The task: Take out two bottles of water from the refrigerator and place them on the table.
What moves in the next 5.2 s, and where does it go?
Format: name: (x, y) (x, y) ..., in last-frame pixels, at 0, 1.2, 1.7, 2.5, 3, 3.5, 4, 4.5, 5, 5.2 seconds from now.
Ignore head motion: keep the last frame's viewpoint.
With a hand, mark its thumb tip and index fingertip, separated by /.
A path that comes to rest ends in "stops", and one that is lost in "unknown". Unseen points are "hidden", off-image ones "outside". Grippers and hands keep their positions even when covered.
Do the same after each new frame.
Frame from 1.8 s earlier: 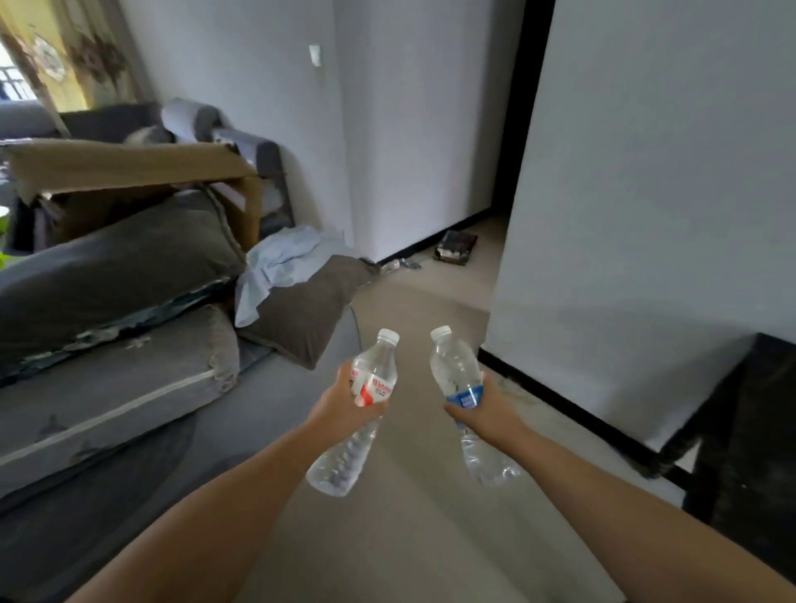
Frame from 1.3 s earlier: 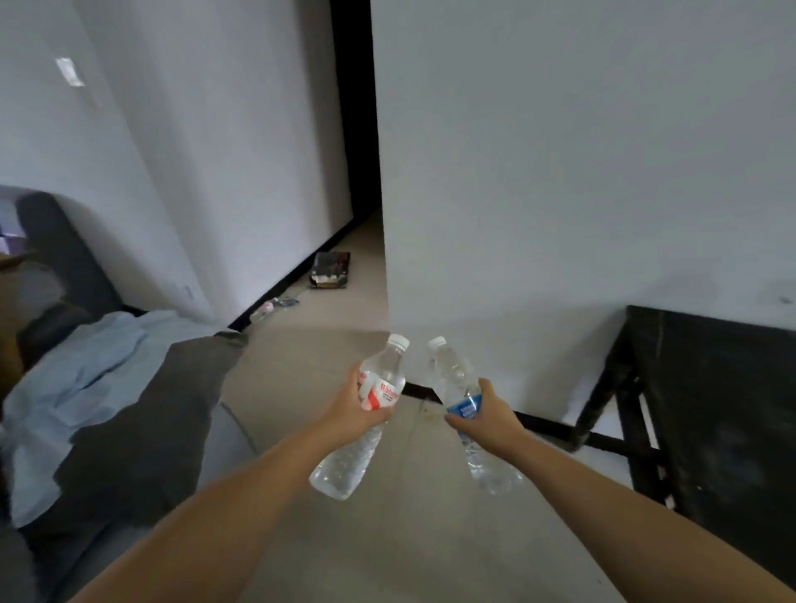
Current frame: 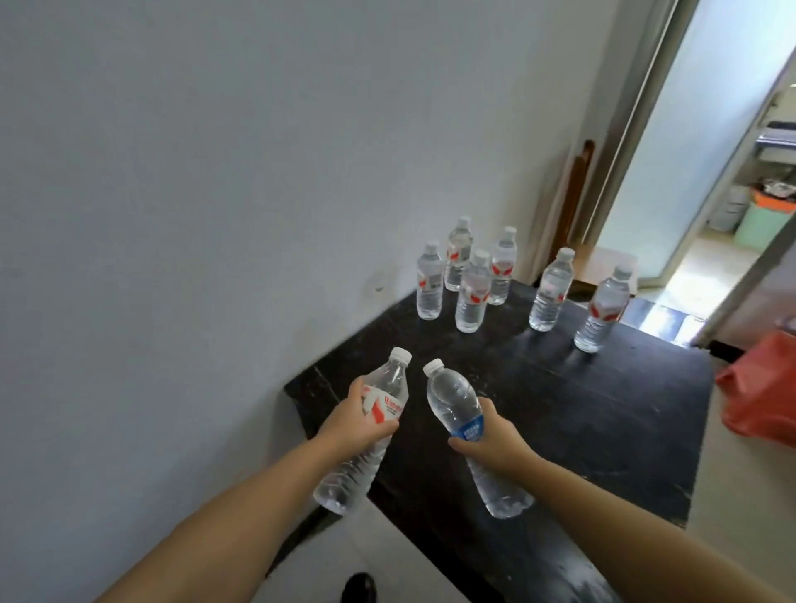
clear water bottle with red and white label: (368, 430) (529, 314) (523, 320) (524, 322) (524, 322) hidden hidden hidden hidden hidden
clear water bottle with blue label: (474, 436) (586, 349) (584, 349) (585, 350) (585, 350) hidden hidden hidden hidden hidden
left hand: (400, 421)/(375, 377) (537, 326)/(534, 304) (529, 334)/(523, 309) (476, 353)/(469, 341) (329, 390)/(321, 378) (60, 457)/(48, 451) outside unknown
right hand: (450, 439)/(465, 403) (563, 349)/(598, 345) (559, 355)/(598, 354) (528, 380)/(543, 364) (390, 392)/(396, 370) (135, 424)/(133, 414) outside unknown

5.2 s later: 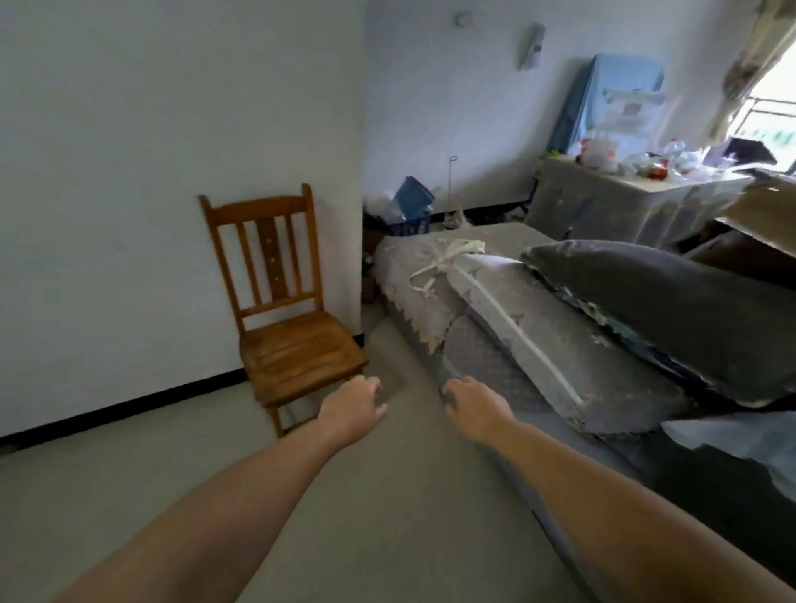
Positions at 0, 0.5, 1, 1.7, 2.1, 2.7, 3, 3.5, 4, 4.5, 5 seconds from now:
left hand: (388, 400)/(380, 393) (216, 349)/(204, 346) (38, 321)/(22, 326) outside outside outside outside outside outside outside outside
right hand: (450, 397)/(445, 392) (265, 325)/(261, 327) (102, 297)/(93, 296) outside outside outside outside outside outside outside outside

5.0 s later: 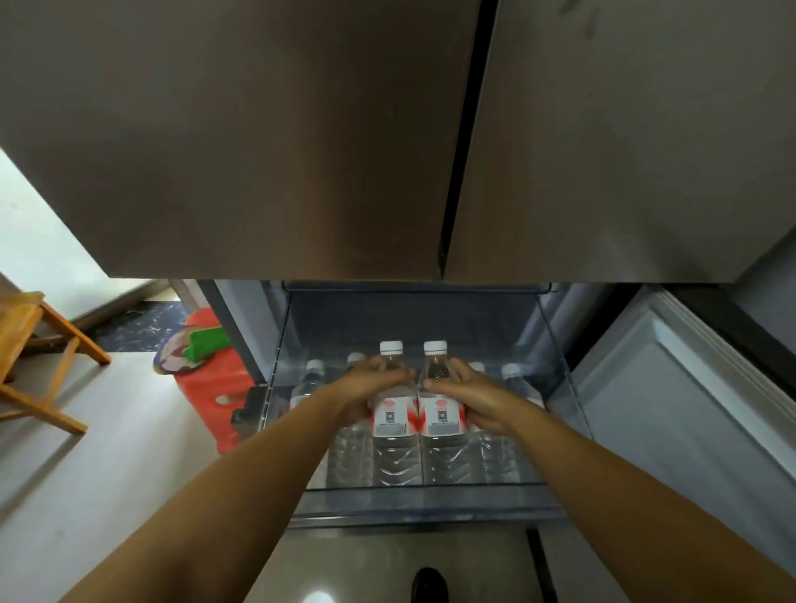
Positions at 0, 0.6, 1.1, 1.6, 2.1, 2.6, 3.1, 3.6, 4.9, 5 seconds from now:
clear water bottle with red and white label: (396, 425) (399, 420) (402, 388) (471, 439) outside hidden hidden hidden hidden hidden
clear water bottle with red and white label: (443, 423) (444, 417) (479, 388) (581, 446) outside hidden hidden hidden hidden hidden
left hand: (414, 375)/(409, 370) (403, 424)/(405, 401) (402, 341)/(418, 364) (513, 402)/(505, 396) outside unknown
right hand: (418, 389)/(424, 368) (428, 425)/(420, 407) (465, 351)/(454, 365) (558, 403)/(590, 377) outside unknown

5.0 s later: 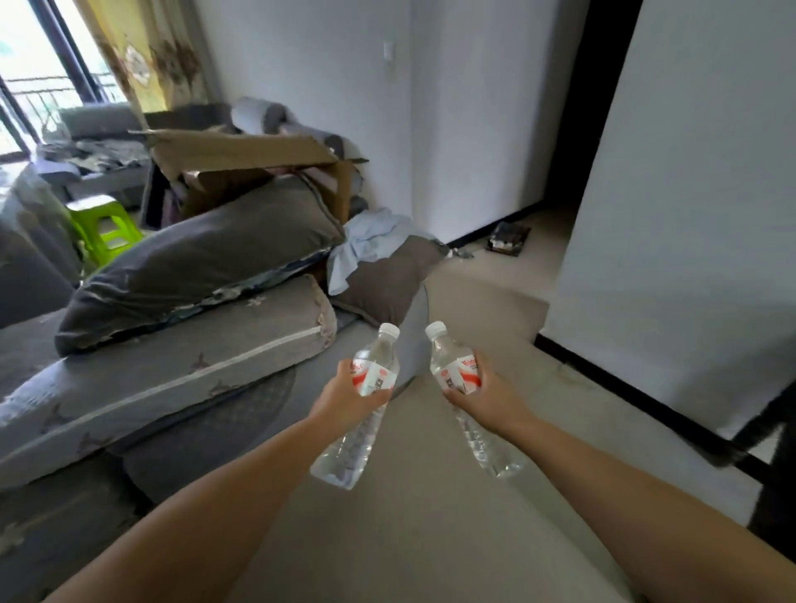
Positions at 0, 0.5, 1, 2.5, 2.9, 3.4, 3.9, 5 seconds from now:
clear water bottle with red and white label: (359, 405) (478, 325) (595, 271) outside outside outside outside hidden
clear water bottle with red and white label: (470, 399) (569, 353) (682, 294) outside outside outside outside hidden
left hand: (392, 389)/(358, 364) (505, 320)/(487, 304) (623, 267)/(607, 253) outside outside outside outside (658, 210)/(652, 209)
right hand: (442, 384)/(471, 345) (543, 331)/(584, 315) (661, 271)/(704, 262) outside outside outside outside (695, 217)/(696, 220)

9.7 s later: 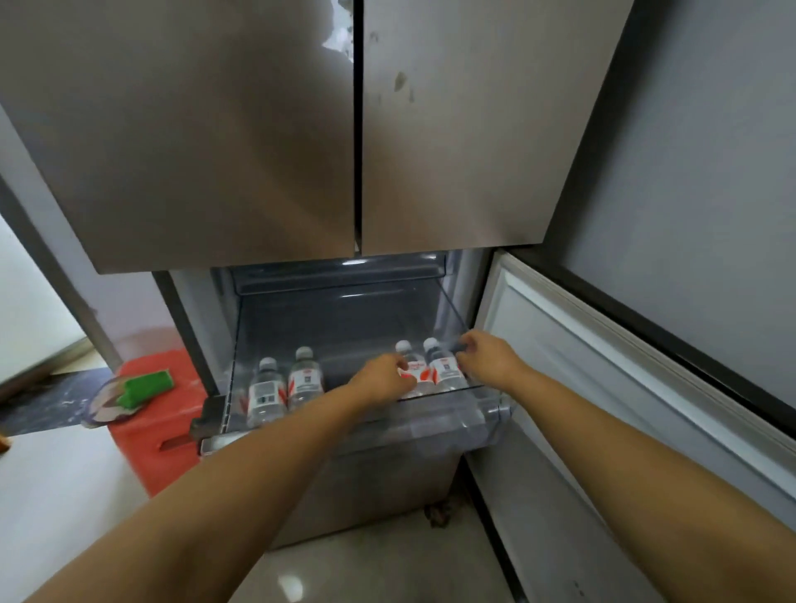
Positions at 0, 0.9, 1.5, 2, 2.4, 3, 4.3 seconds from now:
clear water bottle with red and white label: (415, 375) (402, 391) (401, 393) (386, 347) (421, 335) (551, 504) hidden
clear water bottle with red and white label: (445, 372) (435, 387) (437, 393) (435, 342) (476, 347) (634, 598) hidden
left hand: (419, 379)/(412, 373) (428, 383)/(399, 384) (423, 382)/(410, 381) (400, 306)/(404, 330) (436, 300)/(443, 323) (587, 537)/(580, 494) unknown
right hand: (455, 354)/(460, 344) (446, 366)/(442, 372) (420, 378)/(438, 365) (426, 301)/(419, 320) (471, 297)/(449, 321) (616, 545)/(651, 560) unknown

